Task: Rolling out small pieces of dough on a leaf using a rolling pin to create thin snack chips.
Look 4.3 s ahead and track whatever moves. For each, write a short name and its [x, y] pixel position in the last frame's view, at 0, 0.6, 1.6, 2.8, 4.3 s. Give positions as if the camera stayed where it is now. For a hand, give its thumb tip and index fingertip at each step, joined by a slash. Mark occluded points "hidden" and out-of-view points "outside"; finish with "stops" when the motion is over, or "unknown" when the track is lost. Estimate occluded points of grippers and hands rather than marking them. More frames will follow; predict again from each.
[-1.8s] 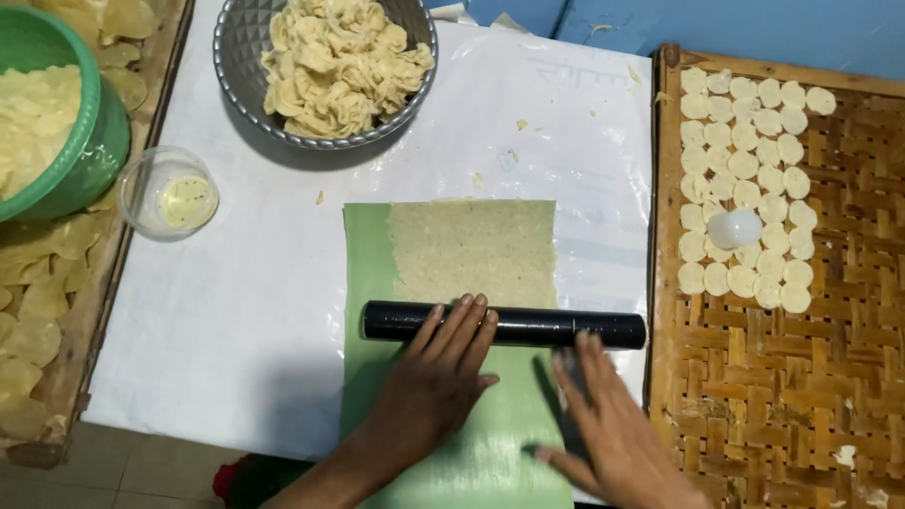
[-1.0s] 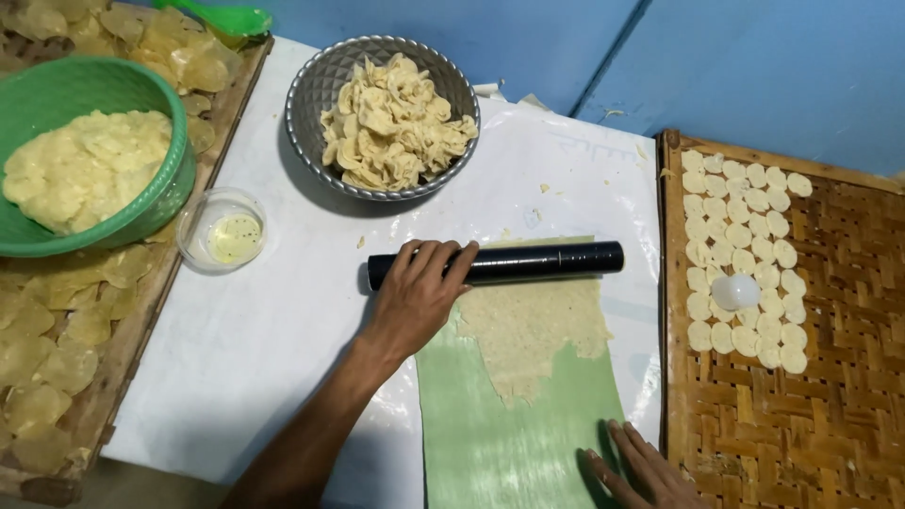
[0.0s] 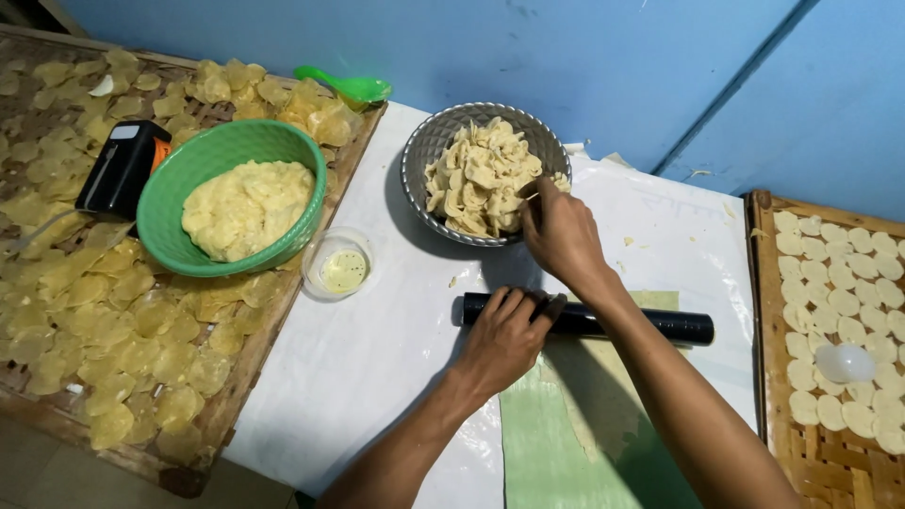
black rolling pin: [588, 320] [591, 314] [563, 235] [555, 225] [550, 348]
small piece of dough: hidden [515, 193] [526, 322] [545, 357] hidden
left hand: [539, 329]/[543, 322] [536, 336]/[540, 324] [527, 280]/[505, 244] [514, 282]/[487, 248] [546, 344]/[516, 304]
right hand: [519, 211]/[522, 201] [510, 198]/[518, 188] [525, 341]/[527, 327] [560, 374]/[564, 363] [557, 326]/[565, 282]

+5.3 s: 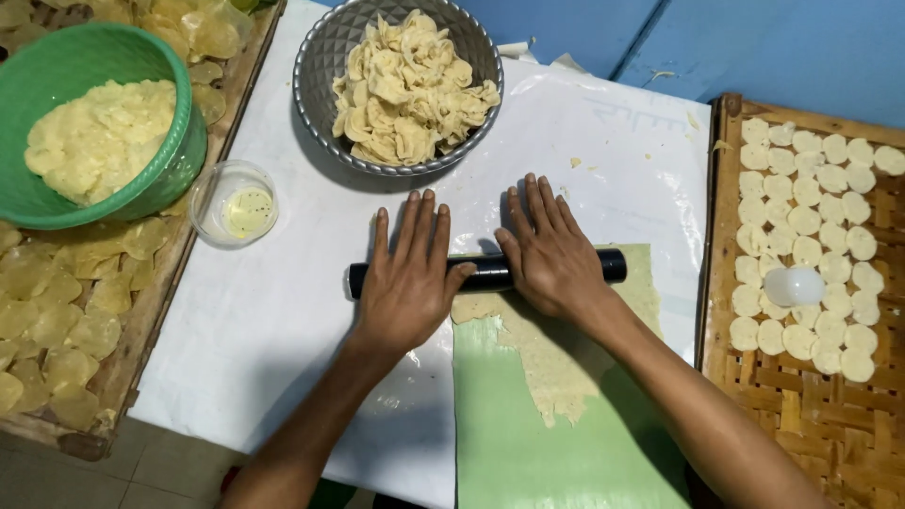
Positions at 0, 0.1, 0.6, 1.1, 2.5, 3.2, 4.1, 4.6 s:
black rolling pin: [488, 273] [484, 267] [481, 233] [500, 291] [475, 210] [475, 203] [486, 203] [509, 251]
left hand: [476, 267]/[448, 209] [462, 262]/[440, 213] [442, 267]/[436, 215] [465, 311]/[448, 255] [424, 203]/[401, 203] [423, 202]/[408, 208] [456, 238]/[429, 200] [468, 290]/[445, 248]
right hand: [494, 232]/[510, 195] [491, 217]/[507, 182] [511, 178]/[526, 146] [496, 295]/[504, 234] [473, 248]/[471, 246] [494, 226]/[498, 222] [502, 277]/[506, 276] [505, 305]/[503, 295]

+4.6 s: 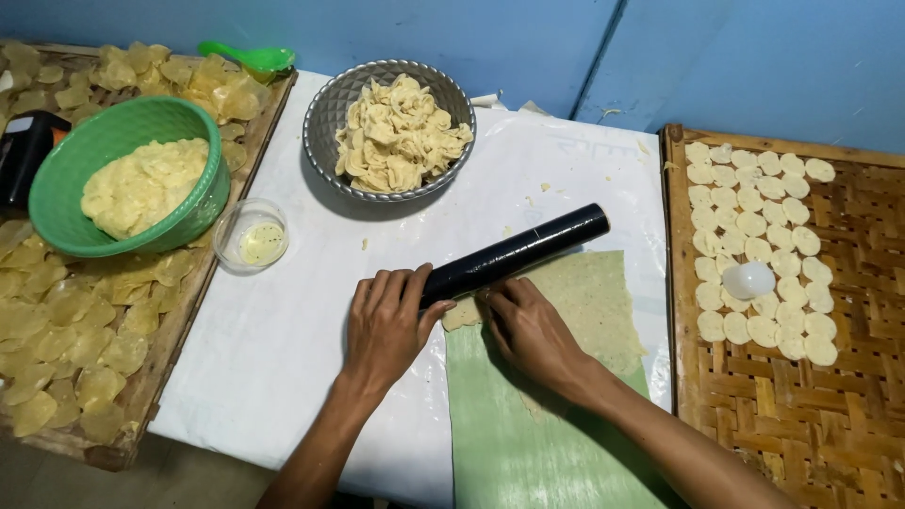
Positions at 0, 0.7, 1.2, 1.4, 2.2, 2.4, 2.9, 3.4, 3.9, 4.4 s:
black rolling pin: [484, 267] [486, 282] [486, 271] [487, 254] [493, 251] [491, 275] [495, 236] [490, 256] [536, 281] [523, 243]
left hand: [450, 304]/[428, 269] [452, 290]/[432, 254] [453, 266]/[430, 232] [448, 228]/[422, 209] [463, 234]/[446, 199] [455, 288]/[449, 246] [465, 249]/[454, 209] [446, 270]/[445, 229] [477, 308]/[480, 270] [492, 235]/[470, 202]
right hand: [487, 319]/[484, 310] [496, 250]/[499, 221] [496, 243]/[511, 215] [491, 196]/[508, 174] [499, 200]/[516, 179] [498, 257]/[513, 224] [509, 189]/[522, 183] [508, 233]/[529, 240] [547, 277]/[554, 251] [527, 192]/[541, 180]

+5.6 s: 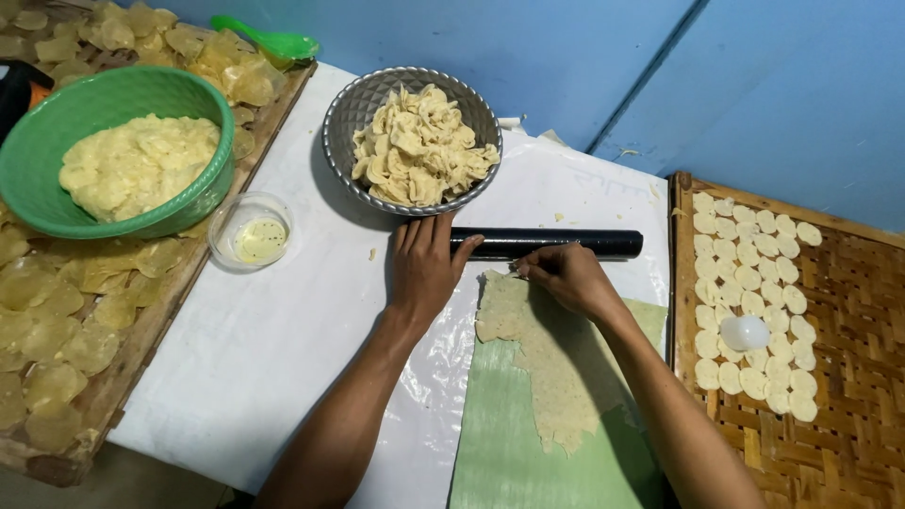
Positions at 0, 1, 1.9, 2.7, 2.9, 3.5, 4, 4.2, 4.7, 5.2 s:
black rolling pin: [519, 245] [522, 236] [534, 249] [541, 234] [558, 250] [544, 258] [542, 257] [544, 262] [546, 299] [551, 306]
green leaf sheet: [561, 413] [561, 413] [561, 413] [555, 425] [557, 399] [564, 365] stops
thin sheet of dough: [568, 348] [568, 348] [568, 348] [574, 352] [579, 321] [574, 291] stops
left hand: [484, 237]/[454, 208] [479, 239]/[463, 220] [490, 255]/[482, 231] [496, 262]/[481, 225] [500, 274]/[491, 236] [496, 274]/[495, 237] [511, 226]/[508, 207] [512, 235]/[503, 199] [524, 328]/[511, 267] [490, 315]/[504, 277]
right hand: [520, 269]/[518, 267] [518, 246]/[526, 234] [523, 376]/[513, 359] outside/[516, 508] outside/[532, 479] [571, 416]/[565, 370] [539, 209]/[564, 183] [546, 227]/[563, 197] [544, 318]/[563, 271] [574, 291]/[574, 262]

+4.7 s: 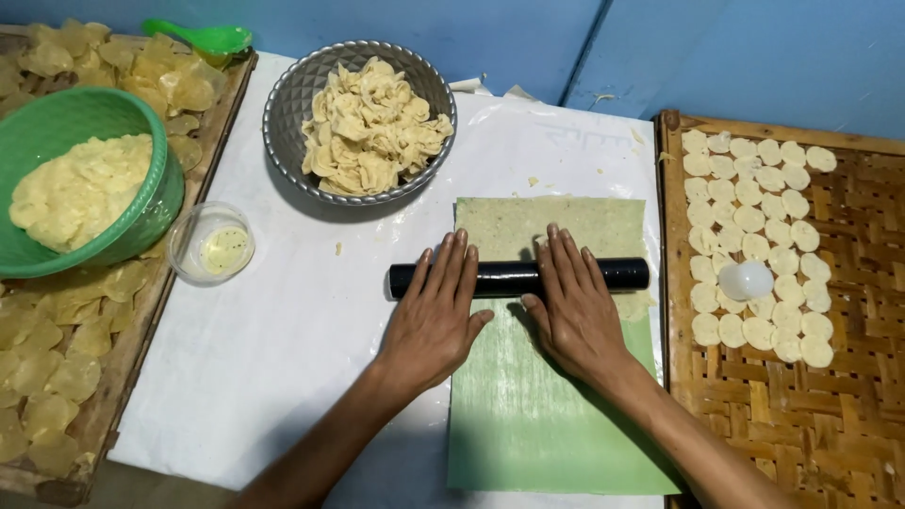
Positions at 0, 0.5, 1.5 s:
left hand: [495, 311]/[476, 248] [461, 300]/[470, 259] [479, 280]/[464, 223]
right hand: [520, 296]/[537, 244] [548, 264]/[547, 233] [527, 276]/[540, 227]

